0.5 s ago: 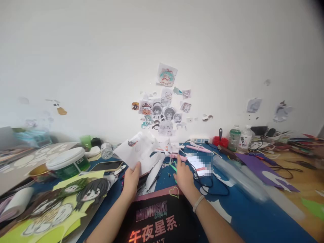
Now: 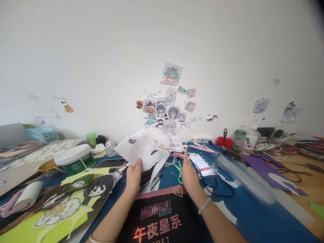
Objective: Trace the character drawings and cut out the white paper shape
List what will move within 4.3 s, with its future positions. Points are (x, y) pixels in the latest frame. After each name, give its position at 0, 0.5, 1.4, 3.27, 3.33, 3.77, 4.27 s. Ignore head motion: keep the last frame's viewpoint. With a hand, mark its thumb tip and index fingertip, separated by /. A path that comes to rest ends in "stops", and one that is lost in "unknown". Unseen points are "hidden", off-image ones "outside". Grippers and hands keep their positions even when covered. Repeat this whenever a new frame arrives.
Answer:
white paper sheet with character drawings: (139, 150) (135, 149) (127, 146) (141, 165) (140, 164) (143, 163) (147, 163)
green scissors: (179, 171) (179, 170) (178, 158) (166, 170) (168, 168) (164, 173) (167, 169)
right hand: (186, 169)/(185, 151) (182, 172)/(183, 167) (180, 167)/(179, 161) (159, 178)/(161, 161) (162, 174)/(163, 162) (162, 179)/(157, 178) (164, 172)/(160, 172)

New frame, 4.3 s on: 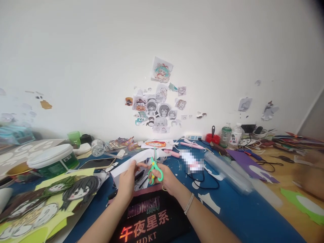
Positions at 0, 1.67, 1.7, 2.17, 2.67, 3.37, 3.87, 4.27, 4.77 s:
white paper sheet with character drawings: (135, 161) (136, 163) (135, 163) (126, 170) (124, 170) (123, 170) stops
left hand: (137, 160)/(142, 167) (138, 161)/(144, 168) (138, 161)/(144, 168) (139, 161)/(140, 165) (141, 161)/(142, 163) (142, 160)/(140, 164) stops
right hand: (152, 170)/(149, 170) (150, 171)/(149, 169) (150, 171)/(148, 169) (145, 180)/(144, 174) stops

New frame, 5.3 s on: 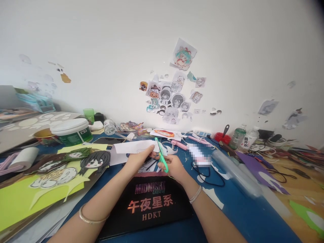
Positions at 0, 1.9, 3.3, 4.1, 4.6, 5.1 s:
white paper sheet with character drawings: (135, 148) (132, 147) (136, 145) (137, 143) (136, 142) (138, 140)
left hand: (155, 145)/(155, 154) (152, 147)/(151, 151) (158, 154)/(151, 168) (158, 154)/(151, 167) (157, 154)/(150, 167) (158, 150)/(154, 162)
right hand: (157, 164)/(155, 159) (157, 167)/(153, 163) (159, 168)/(159, 168) (159, 167)/(157, 166) (158, 169)/(155, 166) (158, 166)/(157, 163)

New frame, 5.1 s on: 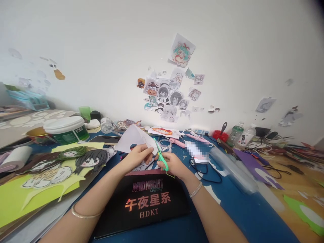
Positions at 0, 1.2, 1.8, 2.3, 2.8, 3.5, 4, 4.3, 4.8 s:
white paper sheet with character drawings: (135, 138) (139, 133) (140, 133) (141, 131) (143, 131) (144, 131) (145, 132) (145, 132) (145, 135)
left hand: (155, 148)/(151, 160) (153, 144)/(149, 155) (152, 143)/(150, 153) (151, 143)/(148, 154) (151, 143)/(147, 153) (152, 144)/(147, 155) (151, 144)/(148, 151) stops

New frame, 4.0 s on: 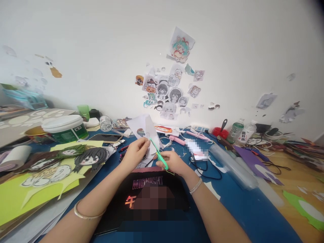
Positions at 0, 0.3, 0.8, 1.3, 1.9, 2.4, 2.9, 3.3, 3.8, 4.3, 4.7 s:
white paper sheet with character drawings: (144, 130) (144, 130) (144, 133) (147, 136) (149, 139) stops
left hand: (150, 141)/(147, 149) (150, 142)/(147, 150) (149, 140)/(146, 148) (152, 142)/(149, 149) (155, 146)/(150, 154) stops

